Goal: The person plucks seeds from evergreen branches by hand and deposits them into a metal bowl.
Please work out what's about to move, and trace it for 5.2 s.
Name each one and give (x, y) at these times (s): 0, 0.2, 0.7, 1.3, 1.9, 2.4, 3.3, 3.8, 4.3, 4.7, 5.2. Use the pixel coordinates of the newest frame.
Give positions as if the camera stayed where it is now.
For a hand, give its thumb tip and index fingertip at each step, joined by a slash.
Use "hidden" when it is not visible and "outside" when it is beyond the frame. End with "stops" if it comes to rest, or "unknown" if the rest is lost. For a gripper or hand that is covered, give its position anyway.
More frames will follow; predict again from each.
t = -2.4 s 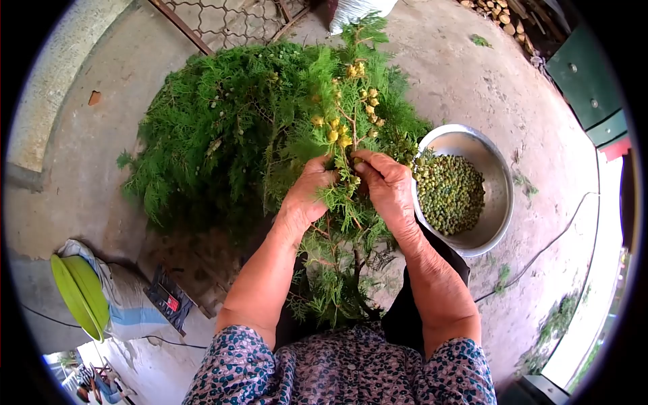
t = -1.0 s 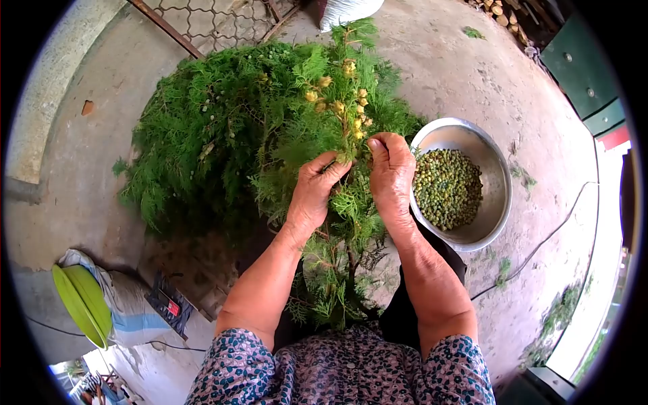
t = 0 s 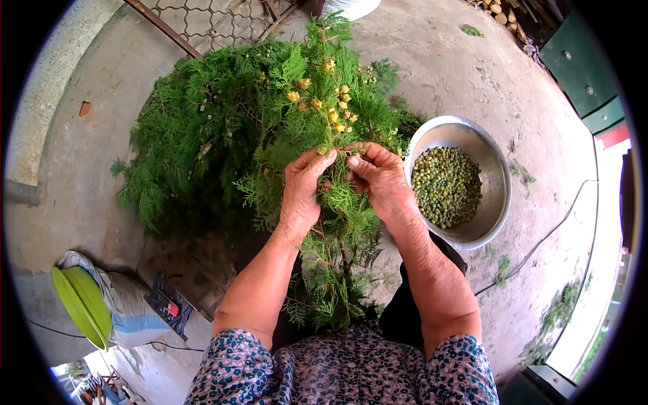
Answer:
small yellow-green seed cone: hidden hidden hidden hidden hidden hidden (341, 134) (342, 140) (364, 150) hidden hidden
left hand: (332, 154)/(339, 157) (335, 159)/(341, 157) (328, 158)/(332, 156) (337, 159)/(338, 157) (343, 156)/(342, 149) (342, 151)/(339, 146) (333, 147)/(335, 155) (336, 149)/(329, 160) (333, 147)/(328, 162) (344, 160)/(329, 168) (347, 157)/(334, 163)
right hand: (351, 159)/(347, 152) (367, 151)/(363, 144) (352, 160)/(346, 151) (368, 144)/(361, 138) (488, 143)/(493, 133) (340, 150)/(345, 143) (348, 141)/(343, 144) (349, 139)/(348, 141) (371, 138)/(368, 138) (357, 141)/(355, 129) (360, 142)/(361, 134)

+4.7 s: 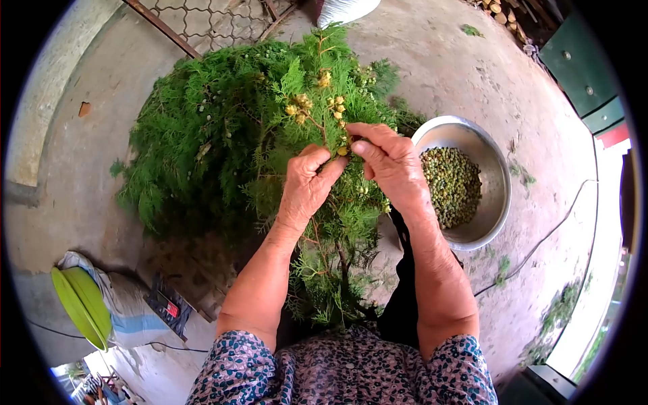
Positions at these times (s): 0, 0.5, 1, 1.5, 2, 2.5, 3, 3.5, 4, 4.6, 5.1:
evergreen branch with yellow seed cones: (336, 164) (335, 164) (328, 167) (332, 171) (341, 173) (339, 168) (327, 133) (301, 142) (310, 137) (309, 135) (314, 136)
left hand: (343, 161)/(328, 169) (346, 158)/(333, 164) (339, 159)/(324, 167) (321, 148)/(330, 149) (295, 142)/(308, 161) (295, 143)/(309, 142) (301, 118)/(290, 110) (307, 127)/(306, 137) (321, 138)/(319, 149) (321, 127)/(321, 140) (323, 129)/(327, 135)
right hand: (357, 142)/(354, 129) (360, 142)/(361, 135) (364, 139)/(360, 128) (441, 132)/(435, 129) (472, 147)/(469, 140) (338, 190)/(334, 179) (325, 157)/(327, 137) (310, 177)/(304, 165) (328, 132)/(331, 135) (342, 124)/(344, 110) (327, 128)/(335, 117)

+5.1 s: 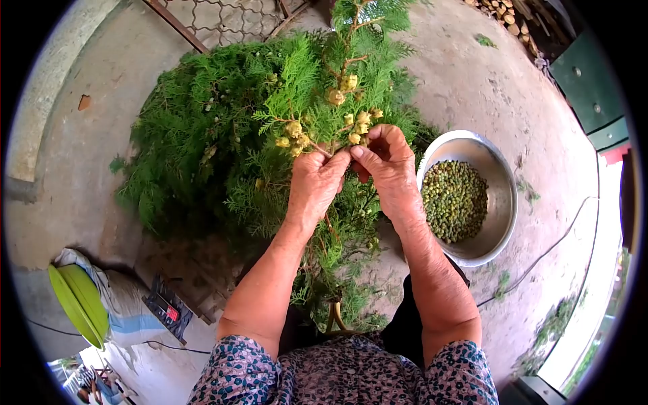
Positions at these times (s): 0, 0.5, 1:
left hand: (349, 151)/(352, 157) (355, 153)/(358, 159) (354, 157)/(341, 169)
right hand: (355, 150)/(363, 138) (364, 150)/(366, 141) (402, 135)/(401, 128)

